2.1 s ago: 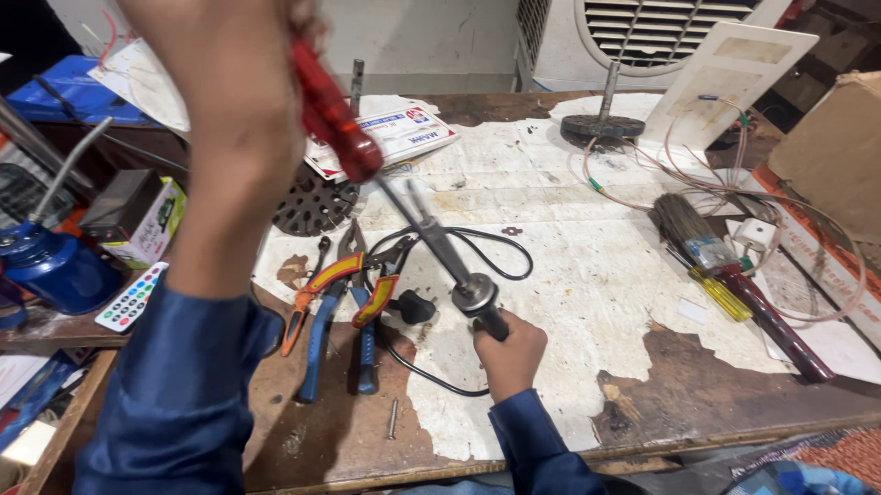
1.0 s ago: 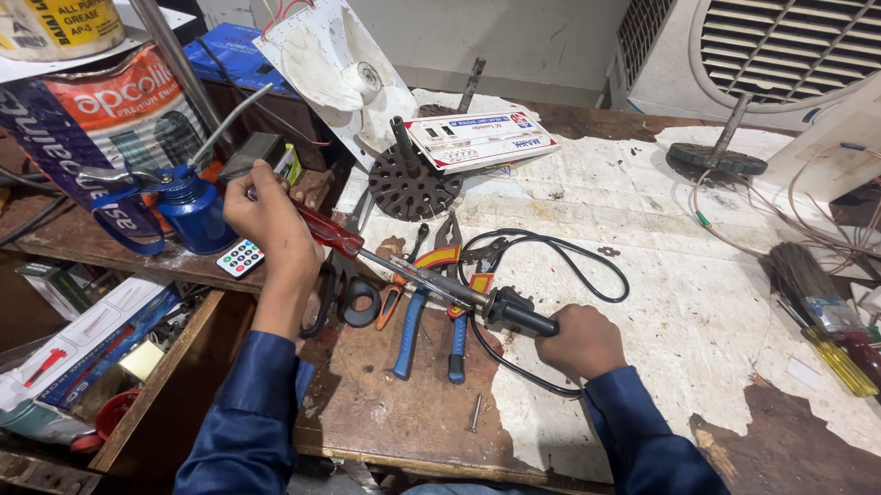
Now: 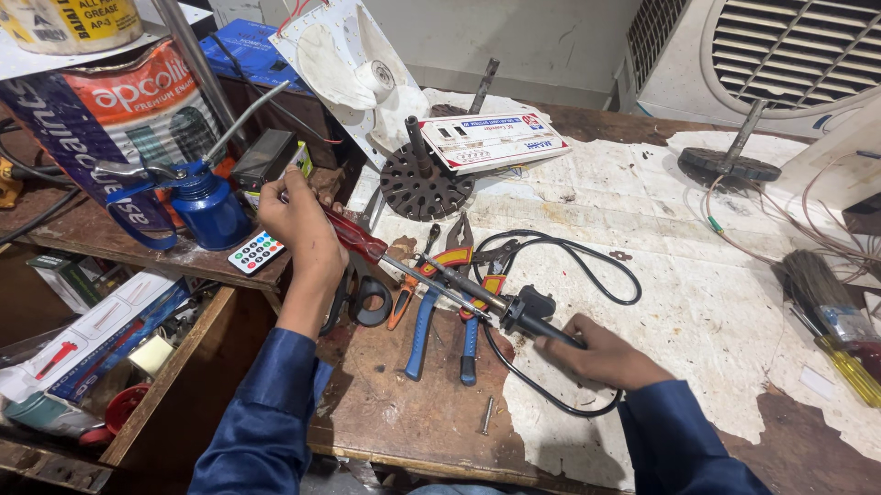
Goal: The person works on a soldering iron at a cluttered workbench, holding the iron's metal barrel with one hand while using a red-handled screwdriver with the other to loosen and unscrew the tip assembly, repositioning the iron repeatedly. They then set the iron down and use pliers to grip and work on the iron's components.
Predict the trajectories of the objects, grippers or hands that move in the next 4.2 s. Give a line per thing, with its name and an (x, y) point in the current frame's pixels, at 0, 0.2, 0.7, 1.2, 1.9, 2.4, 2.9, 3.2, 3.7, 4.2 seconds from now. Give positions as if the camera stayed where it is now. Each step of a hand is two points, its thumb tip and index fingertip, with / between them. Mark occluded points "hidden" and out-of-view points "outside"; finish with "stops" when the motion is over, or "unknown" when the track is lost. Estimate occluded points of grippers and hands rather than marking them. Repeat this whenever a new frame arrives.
left hand: (290, 166)/(301, 180) (294, 162)/(306, 176) (294, 163)/(305, 178) (292, 173)/(308, 186) (292, 182)/(304, 187) (293, 184)/(306, 187) (301, 186)/(312, 196) (326, 185)/(343, 200) (322, 191)/(294, 195) (306, 189)/(321, 203)
right hand: (541, 344)/(560, 352) (537, 350)/(567, 361) (534, 351)/(564, 357) (530, 353)/(558, 357) (525, 353)/(556, 359) (531, 354)/(557, 358) (531, 354)/(561, 358) (535, 352)/(561, 357) (531, 356)/(560, 357) (532, 349)/(560, 356)

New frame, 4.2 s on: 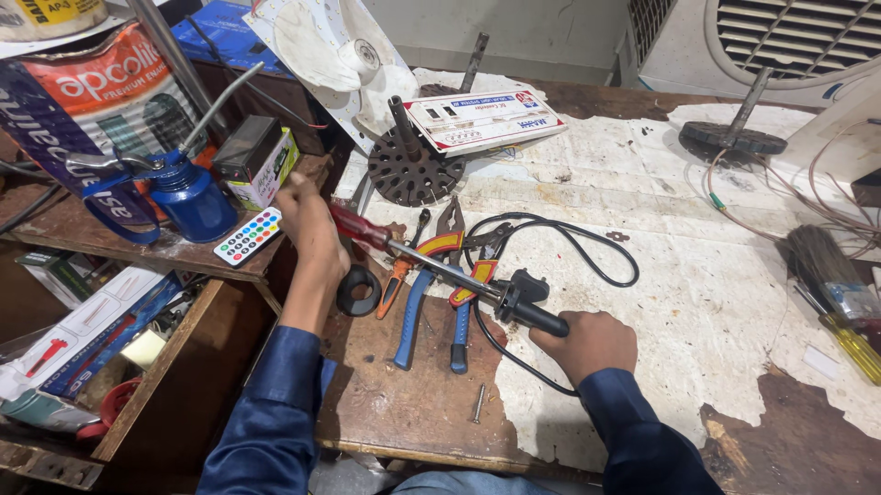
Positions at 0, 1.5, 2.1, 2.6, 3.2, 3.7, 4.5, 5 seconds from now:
red-handled screwdriver: (376, 237) (361, 238) (363, 233) (360, 238) (361, 239) (356, 237) (371, 240) (373, 247)
left hand: (298, 177)/(314, 191) (306, 164)/(289, 178) (318, 188)/(292, 182) (256, 166)/(287, 184) (270, 179)/(277, 182) (258, 179)/(273, 185) (273, 172)/(279, 182) (283, 198)/(284, 200)
right hand: (532, 333)/(560, 339) (521, 338)/(551, 338) (521, 337)/(552, 338) (522, 337)/(553, 339) (528, 337)/(564, 311) (524, 338)/(545, 315) (555, 311)/(542, 284) (554, 304)/(540, 280)

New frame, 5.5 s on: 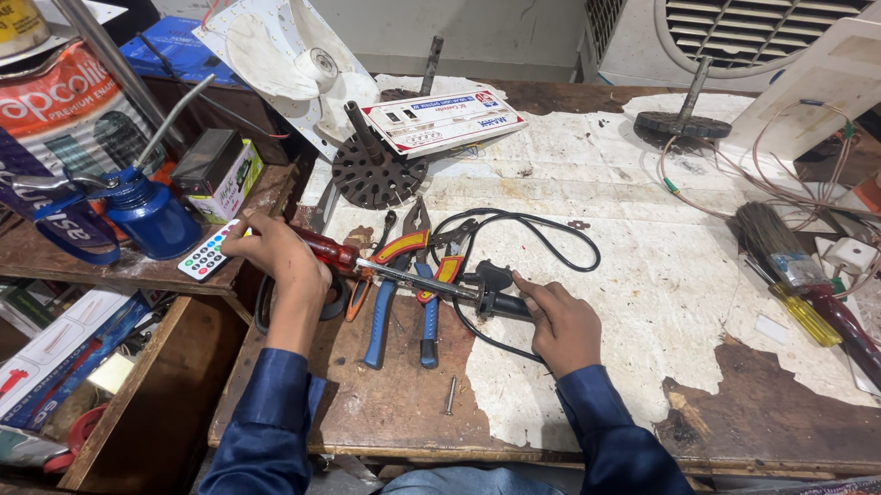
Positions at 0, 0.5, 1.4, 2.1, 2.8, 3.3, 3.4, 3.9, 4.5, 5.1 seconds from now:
red-handled screwdriver: (344, 258) (344, 257) (346, 258) (343, 255) (350, 253) (351, 251) (350, 249) (345, 248) (352, 232) (350, 247)
left hand: (251, 213)/(248, 219) (246, 212)/(251, 217) (257, 220)/(258, 226) (261, 213)/(262, 219) (288, 211)/(240, 229) (295, 204)/(259, 240) (313, 211)/(262, 209) (303, 197)/(260, 194) (242, 173)/(273, 179) (270, 183)/(274, 193)
right hand: (528, 296)/(514, 279) (529, 300)/(516, 286) (530, 301)/(513, 282) (529, 299)/(512, 281) (536, 300)/(517, 282) (542, 310)/(516, 284) (542, 309)/(515, 283) (539, 314)/(510, 280) (536, 308)/(520, 299) (541, 316)/(518, 297)

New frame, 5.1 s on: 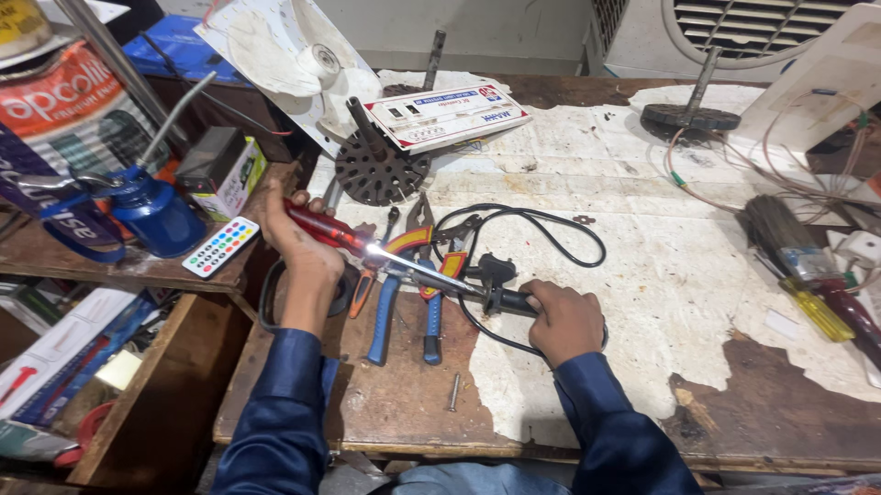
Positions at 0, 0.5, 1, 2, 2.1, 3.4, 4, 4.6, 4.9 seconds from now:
red-handled screwdriver: (355, 243) (357, 244) (355, 250) (417, 178) (447, 181) (536, 244) stops
black-handled soldering iron: (493, 298) (496, 298) (495, 298) (540, 315) (531, 317) (535, 301) (529, 316) (533, 311) (534, 307)
left hand: (275, 180)/(279, 190) (263, 184)/(269, 192) (251, 183)/(265, 201) (288, 64)/(306, 85) (386, 78)/(391, 91) (416, 288)/(393, 264) (411, 323)/(402, 281) (412, 323)/(407, 282) (410, 313)/(387, 269)
right hand: (546, 312)/(523, 293) (541, 303)/(530, 296) (542, 300)/(533, 296) (591, 317)/(573, 318) (583, 320)/(573, 321) (581, 305)/(584, 299) (574, 316)/(580, 314) (577, 315)/(586, 314) (579, 311)/(591, 307)

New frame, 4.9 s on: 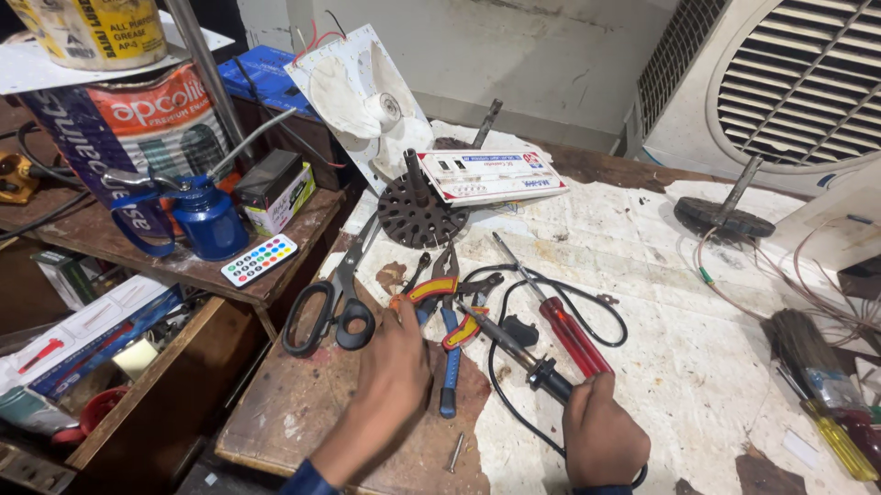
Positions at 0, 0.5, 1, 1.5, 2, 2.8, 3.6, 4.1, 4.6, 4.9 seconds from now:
blue-handled pliers: (440, 297) (433, 301) (394, 301) (417, 301) (481, 316) (455, 322) (457, 330) stops
left hand: (416, 353)/(402, 305) (417, 345)/(393, 304) (385, 362)/(356, 315) (391, 366)/(378, 303) (431, 343)/(455, 239) (367, 339)/(396, 303) (393, 358)/(414, 307) (438, 389)/(414, 327) (424, 393)/(411, 318) (417, 405)/(410, 317)
right hand: (586, 386)/(599, 383) (581, 383)/(591, 387) (583, 382)/(593, 388) (584, 381)/(594, 386) (581, 375)/(592, 379) (577, 369)/(590, 375) (579, 368)/(588, 387) (549, 393)/(586, 398) (555, 390)/(595, 395) (554, 391)/(595, 392)

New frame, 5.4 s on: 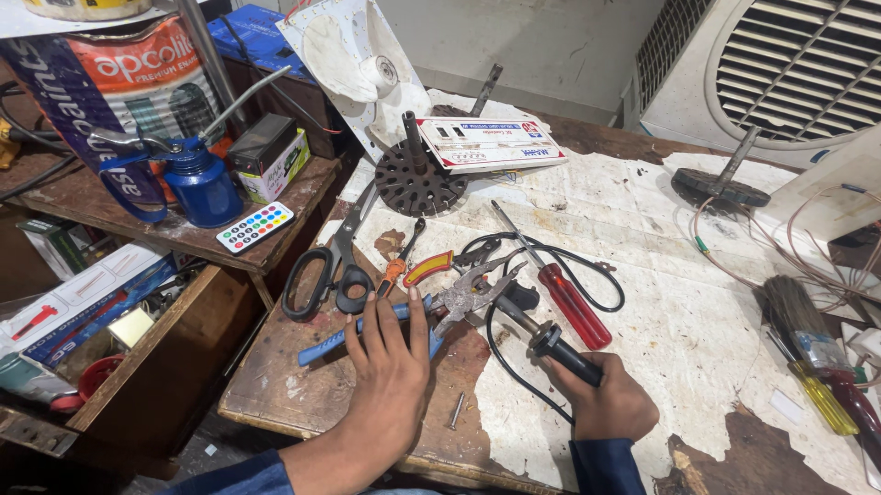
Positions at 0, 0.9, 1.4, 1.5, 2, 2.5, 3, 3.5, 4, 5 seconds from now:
black-handled soldering iron: (544, 338) (553, 336) (555, 340) (553, 339) (555, 335) (564, 330) stops
blue-handled pliers: (453, 302) (457, 291) (458, 290) (458, 293) (460, 300) (456, 286) (444, 268) stops
left hand: (412, 379)/(409, 296) (381, 336)/(414, 268) (392, 300)/(412, 260) (383, 288)/(412, 260) (376, 292)/(421, 256) (388, 294)/(423, 243) (411, 304)/(407, 234) (407, 297)/(405, 232) (378, 280)/(399, 226) (355, 272)/(375, 216)
right hand: (549, 362)/(589, 364) (560, 360)/(594, 366) (565, 361)/(596, 361) (563, 360)/(595, 358) (563, 357)/(593, 354) (567, 353)/(599, 356) (572, 350)/(600, 358) stops

